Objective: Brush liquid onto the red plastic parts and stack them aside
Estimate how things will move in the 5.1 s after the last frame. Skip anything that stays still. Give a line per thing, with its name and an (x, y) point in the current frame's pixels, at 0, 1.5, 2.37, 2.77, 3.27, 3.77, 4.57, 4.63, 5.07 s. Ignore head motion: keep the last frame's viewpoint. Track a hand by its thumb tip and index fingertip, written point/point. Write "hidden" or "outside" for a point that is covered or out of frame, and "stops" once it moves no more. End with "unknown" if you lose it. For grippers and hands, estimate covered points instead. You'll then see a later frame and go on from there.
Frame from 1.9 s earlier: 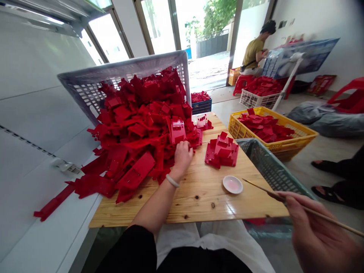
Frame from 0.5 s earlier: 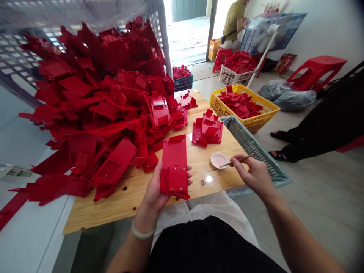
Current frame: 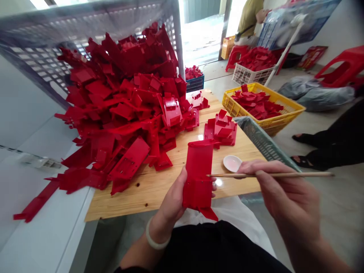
thin wooden brush: (270, 175) (253, 169) (267, 163) (295, 167) (299, 170) (296, 171) (256, 164) stops
red plastic part: (199, 178) (197, 177) (198, 170) (205, 128) stops
red plastic part: (172, 110) (172, 110) (172, 110) (172, 110) (172, 109) (178, 101) (193, 171) (193, 171) (192, 165)
left hand: (184, 165)/(211, 177) (182, 161)/(209, 178) (190, 155)/(205, 164) (205, 119)/(205, 120) (192, 119)/(191, 114) (172, 116)/(171, 122) (192, 177)/(183, 170) (193, 178)/(184, 169) (195, 169)/(192, 162)
right hand: (258, 173)/(250, 169) (242, 168)/(236, 167) (262, 158)/(254, 158) (293, 164)/(282, 161) (293, 169)/(287, 164) (290, 168)/(280, 165) (251, 161)/(250, 164) stops

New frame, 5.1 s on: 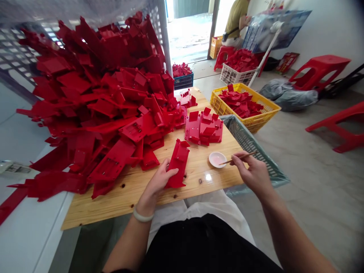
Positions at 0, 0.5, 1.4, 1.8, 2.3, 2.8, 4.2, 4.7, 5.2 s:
thin wooden brush: (237, 159) (256, 158) (233, 171) (235, 173) (237, 178) (231, 185) (270, 179) (273, 180) (276, 180)
red plastic part: (178, 164) (177, 170) (182, 177) (183, 177) (184, 178) (184, 178) (201, 125) hidden hidden
stack of red plastic parts: (209, 127) (209, 127) (209, 127) (209, 127) (209, 127) (209, 127) (209, 127) (241, 124) hidden
left hand: (181, 167)/(179, 160) (169, 159)/(189, 165) (172, 162)/(199, 172) (173, 163)/(200, 174) (171, 165)/(195, 174) (174, 165)/(185, 161) (198, 120)/(194, 117) (231, 117)/(228, 115) (192, 125)/(189, 120)
right hand: (233, 157)/(232, 160) (244, 155)/(242, 153) (223, 169)/(218, 166) (224, 171)/(219, 168) (221, 175)/(216, 170) (213, 181)/(205, 176) (262, 176)/(255, 171) unknown

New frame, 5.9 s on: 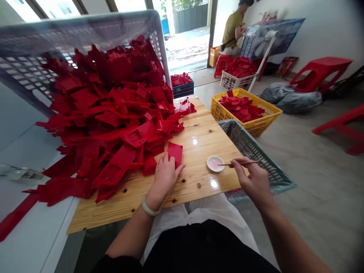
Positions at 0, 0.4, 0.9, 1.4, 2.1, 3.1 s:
thin wooden brush: (238, 164) (232, 162) (248, 158) (217, 162) (220, 165) (248, 160)
red plastic part: (172, 156) (175, 159) (173, 167) (174, 171) (176, 170) (190, 152)
left hand: (182, 166)/(176, 165) (181, 166)/(175, 156) (168, 159)/(188, 164) (164, 165)/(179, 157) (168, 168)/(174, 153) (189, 142)/(192, 136)
right hand: (233, 162)/(233, 163) (226, 160)/(226, 164) (240, 154)/(238, 154) (215, 160)/(210, 160) (216, 164)/(209, 164) (239, 159)/(230, 156)

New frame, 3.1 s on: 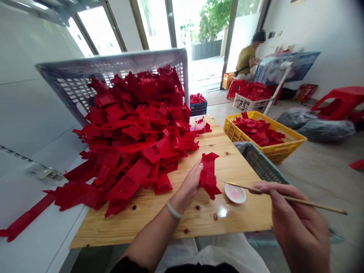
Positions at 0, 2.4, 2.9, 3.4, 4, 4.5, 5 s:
thin wooden brush: (284, 198) hidden (302, 230) (285, 210) (257, 193) (258, 196) (266, 208)
red plastic part: (209, 174) (226, 164) stops
red plastic part: hidden (181, 178) (191, 185) (176, 170) (180, 180) (185, 186) (197, 202)
left hand: (207, 163)/(209, 157) (176, 192)/(177, 194) (186, 207)/(195, 197) (176, 181)/(177, 174) (171, 174)/(191, 176) (176, 178)/(195, 177) (180, 187)/(208, 197)

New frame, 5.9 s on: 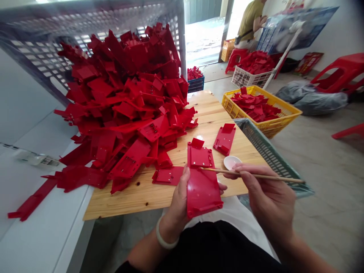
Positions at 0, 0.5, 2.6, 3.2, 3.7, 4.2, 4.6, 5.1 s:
thin wooden brush: (253, 175) (256, 193) (308, 190) (291, 179) (253, 166) (258, 165) (267, 168) (279, 171)
red plastic part: (203, 180) hidden (225, 127) stops
red plastic part: (168, 176) (168, 176) (168, 176) (183, 184) (186, 183) (191, 191) (205, 182) (199, 181)
right hand: (240, 172)/(238, 170) (234, 184)/(230, 179) (284, 185)/(285, 179) (271, 173)/(271, 169) (249, 165)/(247, 168) (252, 163)/(250, 165) (254, 167)/(255, 167) (266, 169)/(262, 165)

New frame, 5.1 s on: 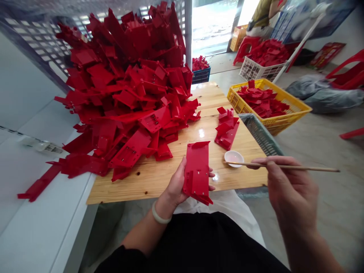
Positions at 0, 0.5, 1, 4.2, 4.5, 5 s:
thin wooden brush: (282, 167) (258, 175) (251, 171) (274, 171) (287, 171) (264, 161)
red plastic part: (197, 172) (196, 166) (195, 162) (224, 129) stops
red plastic part: hidden hidden hidden hidden (177, 95) (195, 154)
left hand: (187, 156)/(210, 167) (184, 157)/(200, 155) (185, 155)/(199, 153) (182, 102)/(176, 99) (177, 95)/(171, 94) (194, 146)/(195, 146)
right hand: (268, 164)/(265, 160) (233, 173)/(229, 169) (226, 170)/(222, 167) (263, 171)/(256, 165) (277, 172)/(269, 165) (260, 158)/(255, 161)

